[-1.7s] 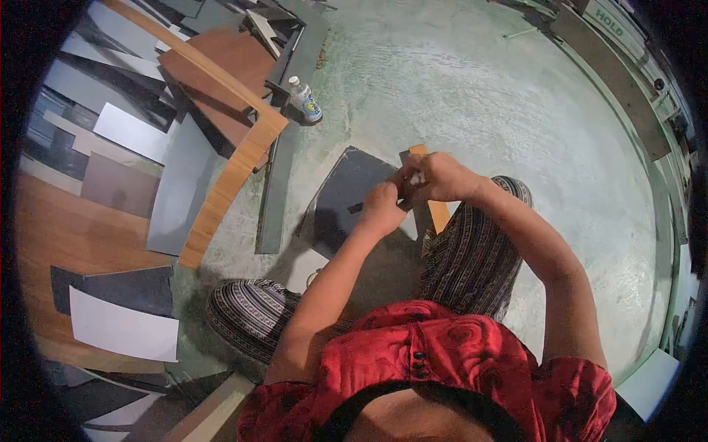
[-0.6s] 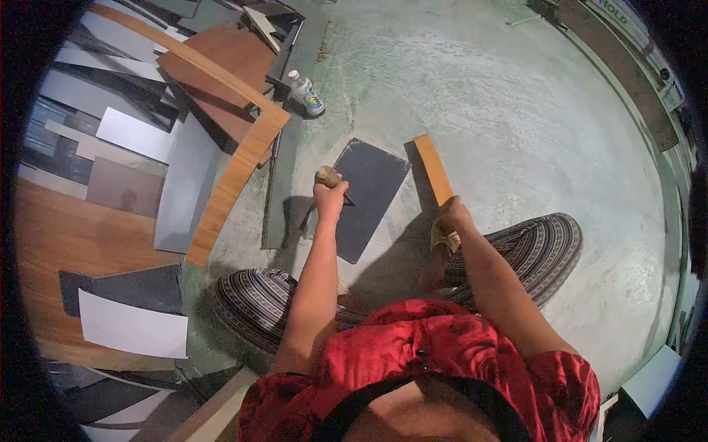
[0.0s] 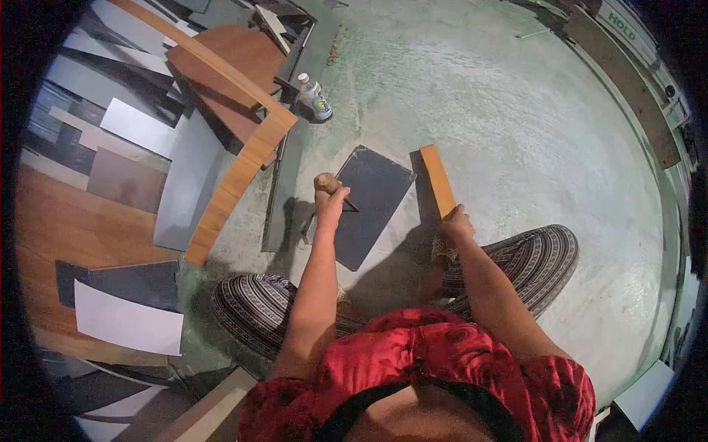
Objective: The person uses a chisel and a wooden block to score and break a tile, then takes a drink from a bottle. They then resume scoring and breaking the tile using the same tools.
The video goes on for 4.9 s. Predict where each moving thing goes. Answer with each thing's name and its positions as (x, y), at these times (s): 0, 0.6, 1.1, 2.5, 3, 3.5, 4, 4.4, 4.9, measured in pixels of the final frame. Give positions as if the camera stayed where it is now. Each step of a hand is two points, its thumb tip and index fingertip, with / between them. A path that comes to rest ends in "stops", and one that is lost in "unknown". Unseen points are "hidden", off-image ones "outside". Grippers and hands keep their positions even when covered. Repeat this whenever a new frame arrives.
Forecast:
wooden-handled chisel: (333, 189) (333, 185) (336, 186) (344, 188) (346, 183) stops
orange wooden block: (439, 183) (413, 131) (364, 187) (370, 191) (370, 185) (366, 187) (391, 167) (375, 183) (375, 184)
left hand: (347, 187)/(333, 176) (350, 183)/(337, 183) (337, 178)/(341, 173) (344, 176)/(349, 176) (341, 173)/(352, 172) (358, 181)/(356, 171) (364, 183)/(359, 177) stops
right hand: (443, 223)/(461, 211) (422, 192)/(431, 175) (404, 250)/(416, 214) (408, 250)/(421, 221) (406, 251)/(419, 219) (404, 251)/(418, 214) (411, 241)/(426, 207) (408, 254)/(424, 223) (409, 250)/(421, 218)

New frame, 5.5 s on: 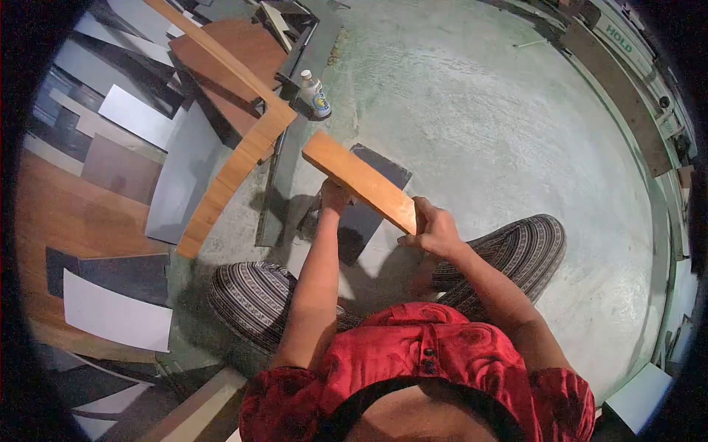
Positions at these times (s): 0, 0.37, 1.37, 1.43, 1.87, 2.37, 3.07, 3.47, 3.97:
left hand: (352, 176)/(348, 173) (345, 174)/(349, 171) (342, 182)/(343, 172) (334, 177)/(340, 172) (349, 191)/(343, 180) (342, 180)/(339, 175) (341, 191)/(348, 180) (344, 185)/(340, 171) (349, 182)/(344, 169)

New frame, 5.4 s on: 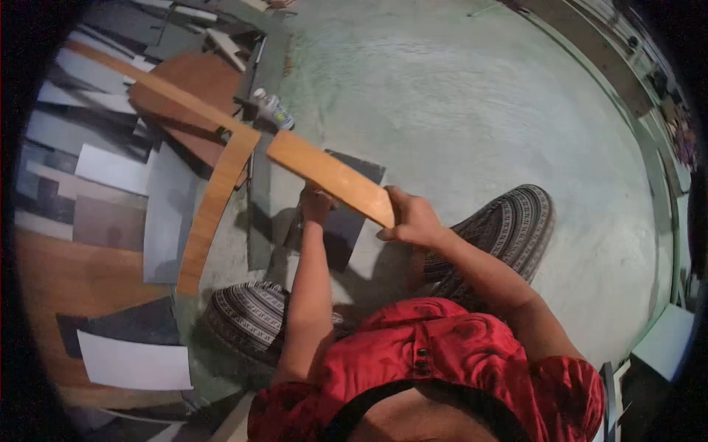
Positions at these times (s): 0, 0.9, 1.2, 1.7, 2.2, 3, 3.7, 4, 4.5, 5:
orange wooden block: (333, 178) (337, 185) (338, 187) (341, 180) (336, 179) (342, 183) (340, 187) (342, 185) (354, 186) (353, 192)
left hand: (327, 188)/(323, 182) (328, 179)/(325, 172) (335, 181)/(330, 173) (323, 178)/(322, 174) (329, 176)/(327, 172) (343, 180)/(335, 174) (340, 185)/(335, 176) (337, 184)/(334, 176) (336, 183)/(333, 173) (332, 193)/(326, 178)
right hand: (383, 235)/(387, 203) (386, 235)/(391, 200) (388, 235)/(390, 198) (389, 235)/(392, 197) (387, 235)/(392, 194) (390, 239)/(399, 210) (384, 242)/(392, 202) (385, 241)/(396, 205) (394, 239)/(402, 206) (395, 241)/(401, 209)

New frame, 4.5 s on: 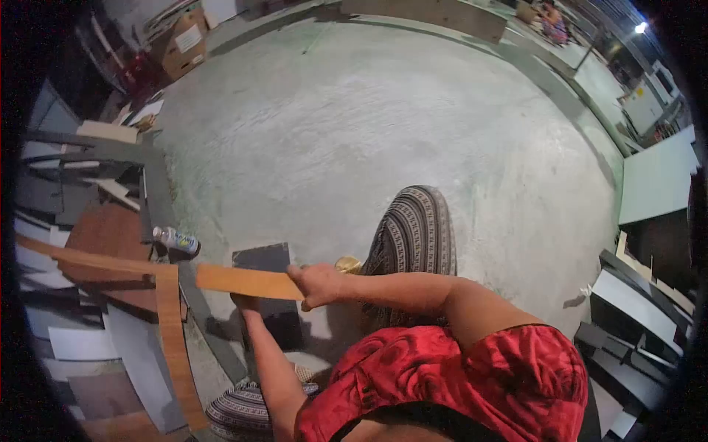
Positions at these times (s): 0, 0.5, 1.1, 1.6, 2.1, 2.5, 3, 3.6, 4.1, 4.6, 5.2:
orange wooden block: (252, 283) (254, 288) (253, 287) (255, 292) (256, 297) (248, 296) (247, 297) (254, 293) stops
left hand: (253, 278)/(246, 271) (255, 286)/(244, 277) (256, 292)/(241, 281) (256, 289)/(241, 277) (251, 290)/(241, 281) (259, 295)/(245, 284) (263, 294)/(246, 283) (257, 289)/(248, 283) stops

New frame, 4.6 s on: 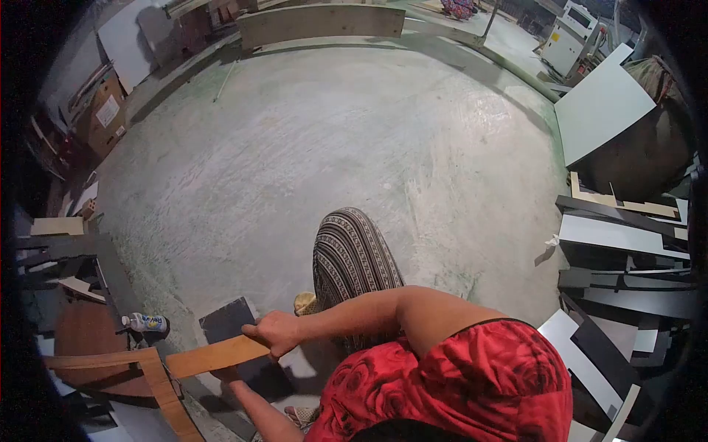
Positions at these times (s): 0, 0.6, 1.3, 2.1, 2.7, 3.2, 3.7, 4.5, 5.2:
orange wooden block: (218, 356) (221, 355) (215, 349) (208, 350) (214, 354) (215, 359) (219, 356) (223, 365) (204, 340)
right hand: (278, 356)/(253, 334) (276, 356)/(253, 333) (273, 354)/(248, 328) (267, 357)/(240, 328) (274, 361)/(247, 333) (275, 358)/(247, 333) (276, 358)/(252, 334) (280, 358)/(248, 334) (262, 355)/(241, 324)

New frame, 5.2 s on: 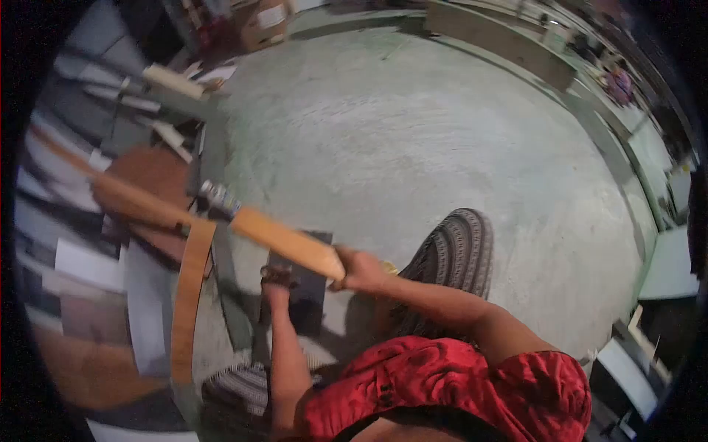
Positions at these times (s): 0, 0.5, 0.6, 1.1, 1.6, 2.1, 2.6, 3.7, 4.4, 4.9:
wooden-handled chisel: (277, 274) (265, 291) (264, 293) (244, 287) (263, 274) (269, 275) (261, 297) (277, 296) hidden hidden
orange wooden block: (290, 243) (342, 236) (333, 239) (328, 251) (301, 233) (296, 246) (320, 236) (316, 257) (329, 272) (329, 272)
left hand: (285, 270)/(278, 266) (263, 274)/(264, 281) (263, 276)/(265, 283) (250, 274)/(248, 277) (279, 268)/(271, 265) (282, 267)/(275, 267) (262, 284)/(265, 285) (254, 260)/(245, 264) (232, 198)/(207, 205) (234, 201)/(216, 202)
right hand: (334, 287)/(333, 251) (331, 267)/(344, 256) (325, 270)/(337, 257) (317, 274)/(325, 273) (310, 291)/(311, 267) (316, 304)/(308, 272) (314, 278)/(319, 265) (298, 285)/(307, 274) (311, 259)/(303, 247) (298, 257)/(288, 243)

